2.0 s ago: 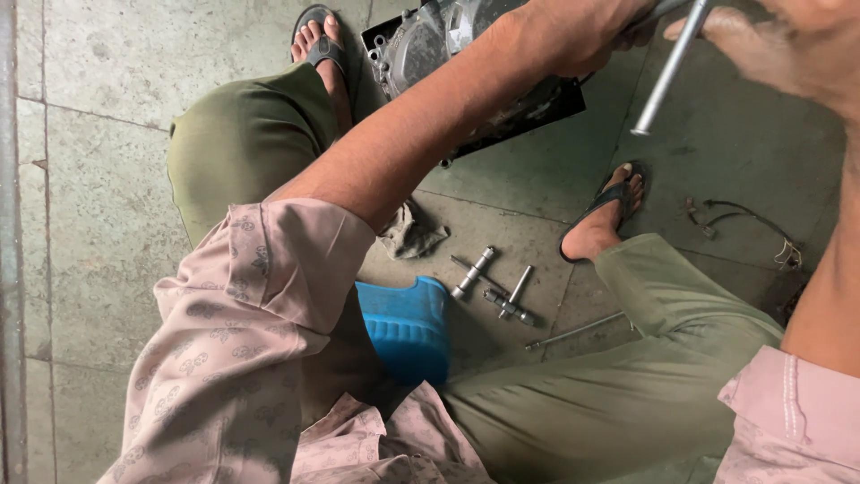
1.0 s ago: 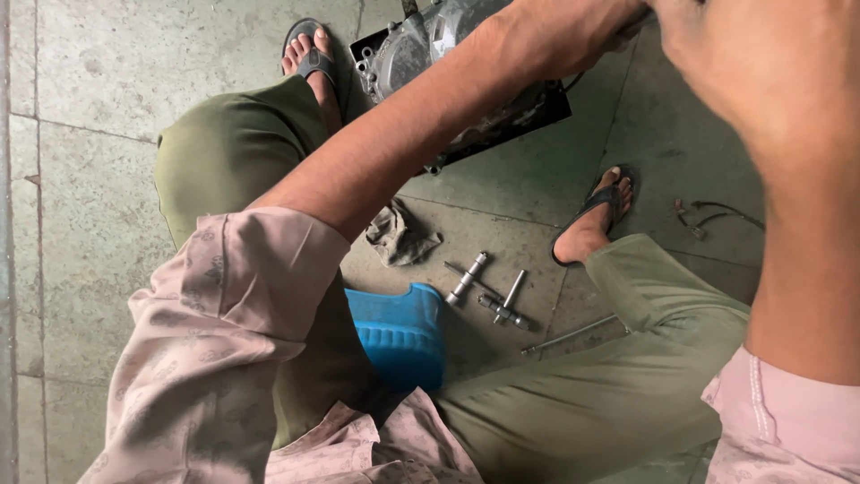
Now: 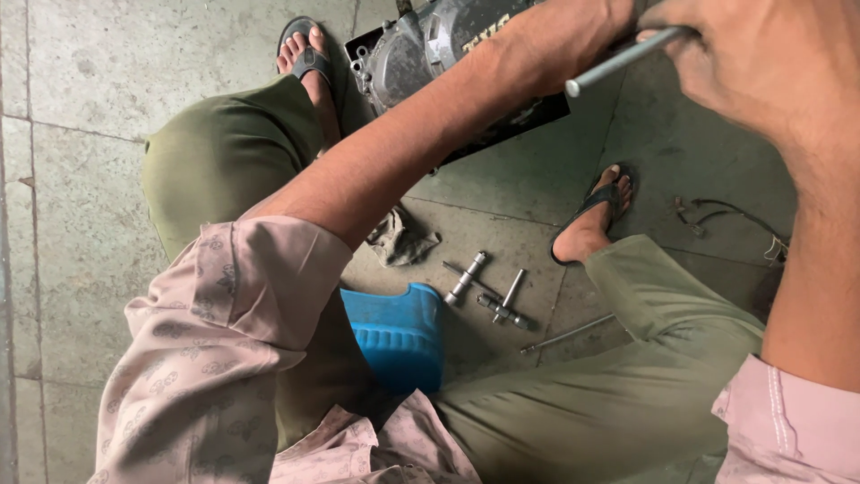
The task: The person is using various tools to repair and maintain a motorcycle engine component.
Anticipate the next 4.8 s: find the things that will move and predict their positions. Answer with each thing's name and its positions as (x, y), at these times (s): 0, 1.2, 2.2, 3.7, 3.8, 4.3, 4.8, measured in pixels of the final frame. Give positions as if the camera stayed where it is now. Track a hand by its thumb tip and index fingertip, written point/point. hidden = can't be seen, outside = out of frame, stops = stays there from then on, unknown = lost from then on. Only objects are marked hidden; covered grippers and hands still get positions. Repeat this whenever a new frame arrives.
long metal T-handle socket wrench: (656, 40) (639, 30) (643, 25) (601, 104) (585, 93) (579, 69) (571, 53)
left hand: (604, 36)/(600, 33) (593, 45)/(595, 31) (598, 63)/(576, 30) (573, 80)/(578, 81) (572, 76)/(570, 73) (550, 90)/(539, 81) (535, 76)/(532, 72)
right hand: (676, 38)/(666, 24) (679, 6)/outside (706, 14)/outside (546, 44)/(608, 61) (559, 20)/(616, 55) (570, 90)/(598, 35) (570, 57)/(632, 53)

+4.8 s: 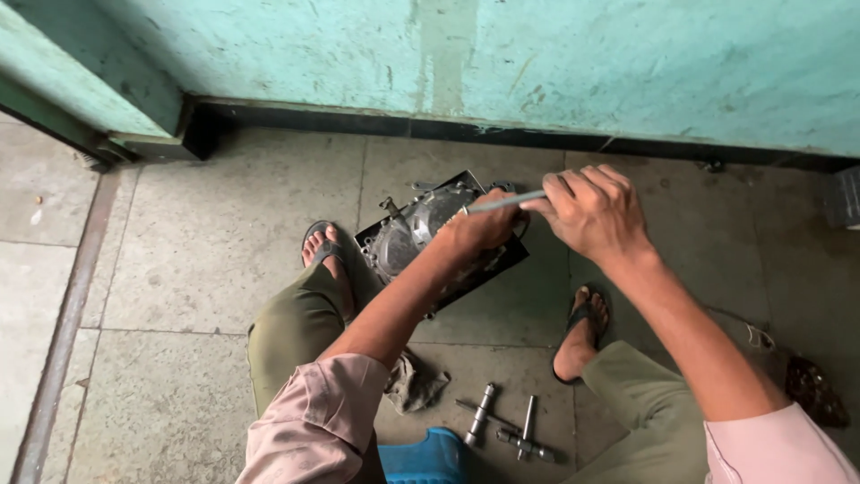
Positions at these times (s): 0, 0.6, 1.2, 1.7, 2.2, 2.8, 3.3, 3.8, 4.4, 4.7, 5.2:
long metal T-handle socket wrench: (528, 198) (529, 196) (529, 211) (531, 219) (534, 211) (515, 190) (522, 178) (535, 194) (536, 200) (537, 224) (535, 210)
right hand: (523, 201)/(559, 193) (540, 209)/(547, 209) (540, 216)/(546, 210) (552, 219)/(546, 215) (527, 219)/(539, 178) (509, 206)/(528, 181) (522, 183)/(548, 192) (536, 199)/(547, 191) (543, 206)/(547, 197) (550, 224)/(543, 209) (528, 215)/(551, 196)

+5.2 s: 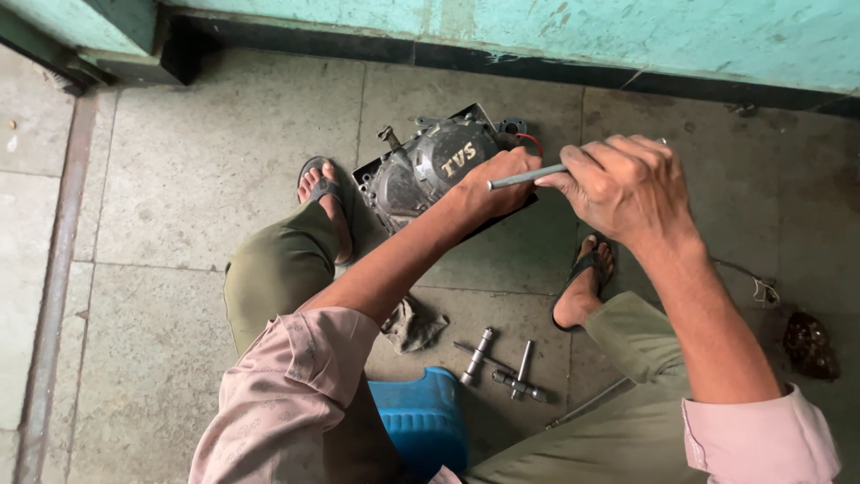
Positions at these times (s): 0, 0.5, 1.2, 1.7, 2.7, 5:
long metal T-handle socket wrench: (551, 171) (545, 147) (608, 109) (580, 114) (555, 98) (516, 115)
left hand: (530, 183)/(524, 178) (534, 185)/(533, 178) (569, 136)/(558, 128) (542, 146)/(542, 137) (545, 130)/(540, 123) (513, 108)/(521, 103)
right hand: (544, 179)/(573, 158) (548, 154)/(580, 169) (587, 122)/(605, 124) (604, 109)/(603, 100) (585, 98)/(593, 97) unknown

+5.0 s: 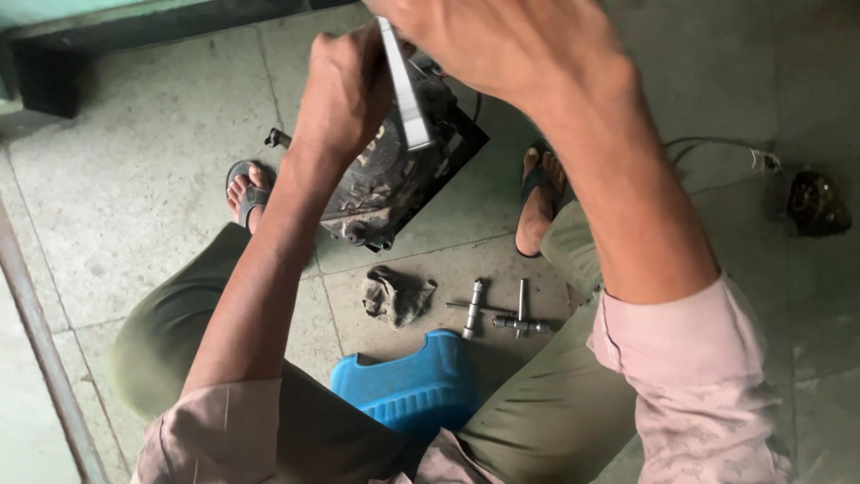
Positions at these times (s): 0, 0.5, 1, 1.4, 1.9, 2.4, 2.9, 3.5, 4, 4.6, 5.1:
long metal T-handle socket wrench: (398, 65) (380, 39) (380, 46) (376, 90) (370, 14) (375, 25) (362, 26) (370, 20) (393, 57) (384, 40) (411, 65)
left hand: (392, 56)/(398, 47) (387, 56)/(387, 66) (382, 74)/(385, 78) (385, 76)/(388, 84) (389, 72)/(391, 75) (383, 68)/(384, 59) (389, 63)/(389, 55) (395, 66)/(393, 63) (387, 75)/(391, 70) (392, 74)/(393, 78) (408, 71)/(406, 77)

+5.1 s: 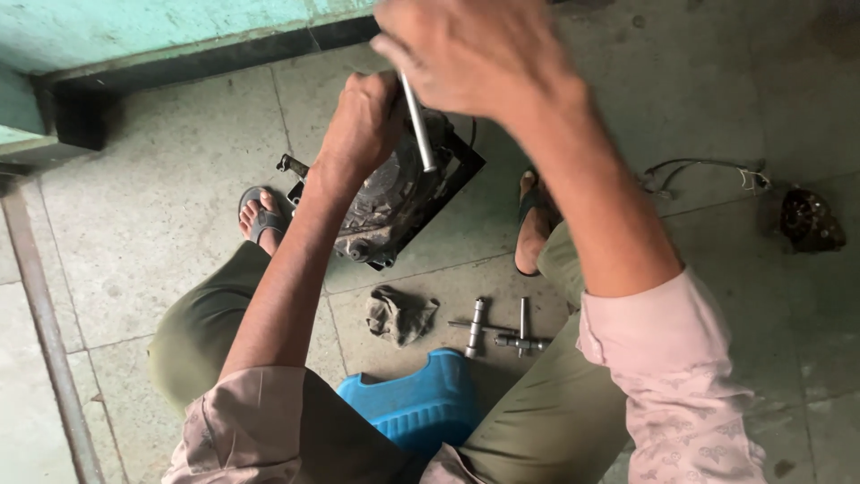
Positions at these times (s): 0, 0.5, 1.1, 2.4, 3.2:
long metal T-handle socket wrench: (407, 89) (402, 58) (402, 55) (398, 57) (389, 67)
right hand: (386, 45)/(414, 34) (400, 82)/(447, 56) (397, 72)/(430, 43) (413, 69)/(444, 37) (403, 43)/(389, 20)

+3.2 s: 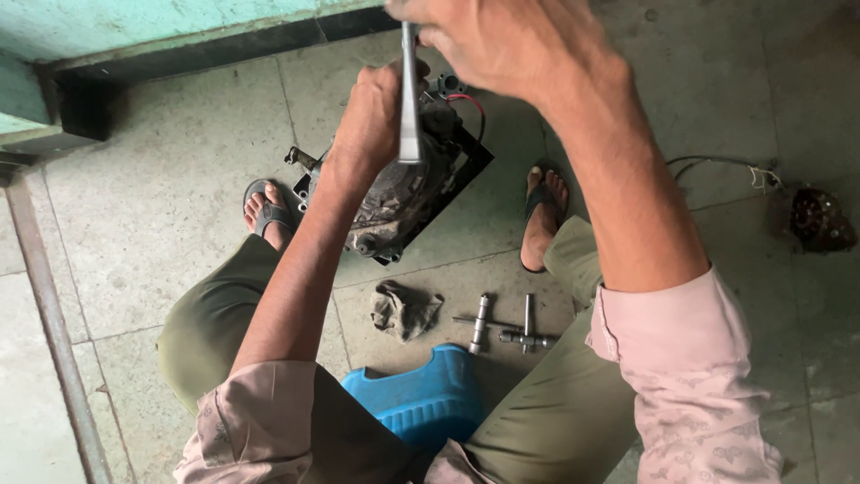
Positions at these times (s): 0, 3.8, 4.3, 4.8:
long metal T-handle socket wrench: (408, 60) (465, 66) (468, 77) (477, 94)
right hand: (427, 36)/(414, 12) (485, 55)/(515, 49) (477, 66)/(518, 61) (489, 75)/(520, 67)

